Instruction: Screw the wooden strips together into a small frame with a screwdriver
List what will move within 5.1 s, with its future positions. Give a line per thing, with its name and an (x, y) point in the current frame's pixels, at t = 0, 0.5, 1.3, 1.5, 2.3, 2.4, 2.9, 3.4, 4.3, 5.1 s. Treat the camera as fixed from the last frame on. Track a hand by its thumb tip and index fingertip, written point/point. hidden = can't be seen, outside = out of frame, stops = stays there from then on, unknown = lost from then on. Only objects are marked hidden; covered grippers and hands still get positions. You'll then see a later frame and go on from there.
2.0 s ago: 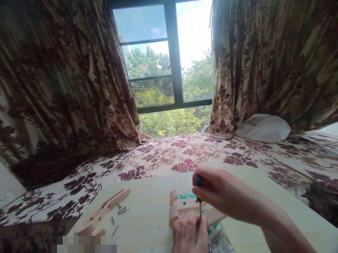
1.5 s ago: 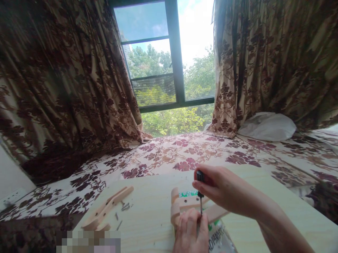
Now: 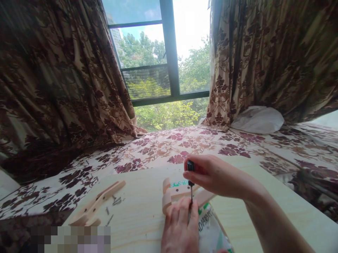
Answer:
left hand: (210, 239)/(194, 201) (196, 224)/(195, 202) (208, 232)/(194, 201) (206, 230)/(194, 201) (206, 227)/(194, 201) (208, 231)/(194, 201) (208, 233)/(194, 201) (208, 233)/(194, 201) (205, 227)/(194, 201) (214, 236)/(195, 201)
right hand: (187, 175)/(194, 178) (186, 175)/(193, 178) (188, 175)/(196, 179) (188, 174)/(196, 178) (186, 174)/(194, 178) (185, 172)/(194, 176) (185, 171)/(191, 175) (184, 173)/(191, 178) (185, 171)/(193, 176) (180, 172)/(191, 176)

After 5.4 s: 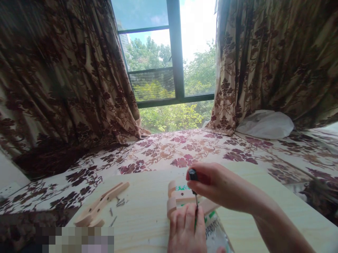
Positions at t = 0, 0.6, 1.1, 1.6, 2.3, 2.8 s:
left hand: (222, 246)/(201, 208) (214, 243)/(200, 208) (213, 240)/(201, 208) (220, 246)/(201, 208) (214, 242)/(200, 208) (223, 246)/(200, 209)
right hand: (191, 183)/(201, 188) (189, 177)/(200, 182) (188, 174)/(199, 179) (189, 174)/(201, 180) (190, 178)/(200, 186) (189, 177)/(193, 182)

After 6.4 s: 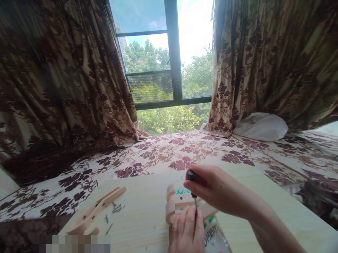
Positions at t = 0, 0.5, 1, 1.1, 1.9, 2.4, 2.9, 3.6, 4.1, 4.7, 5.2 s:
left hand: (209, 239)/(200, 213) (217, 249)/(200, 212) (219, 248)/(200, 212) (219, 250)/(200, 212) (220, 251)/(201, 213) (214, 247)/(199, 212) (217, 251)/(199, 212) (218, 250)/(199, 212) unknown
right hand: (187, 184)/(197, 190) (191, 181)/(200, 186) (190, 184)/(203, 186) (190, 185)/(202, 188) (192, 182)/(204, 187) (189, 182)/(200, 186) (188, 182)/(200, 187) (190, 177)/(202, 185) (190, 181)/(200, 187) (189, 187)/(198, 193) (189, 181)/(202, 187)

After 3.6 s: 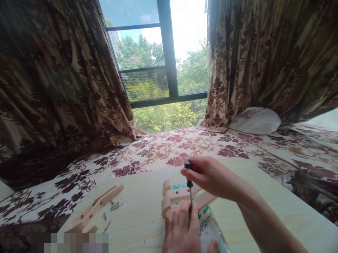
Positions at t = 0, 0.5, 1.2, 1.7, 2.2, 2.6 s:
right hand: (183, 172)/(195, 179) (183, 176)/(193, 181) (182, 182)/(191, 187) (183, 176)/(195, 181) (182, 172)/(193, 178) (183, 169)/(195, 176)

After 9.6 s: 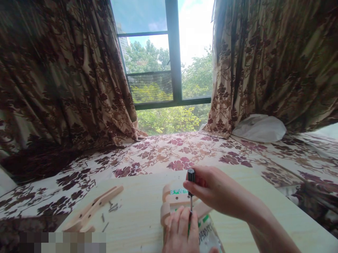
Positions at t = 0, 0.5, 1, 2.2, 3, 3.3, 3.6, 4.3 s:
right hand: (188, 183)/(198, 189) (193, 192)/(193, 197) (190, 184)/(195, 190) (184, 187)/(195, 191) (186, 182)/(194, 186) (186, 181)/(196, 187) (188, 186)/(190, 191) (186, 181)/(194, 187)

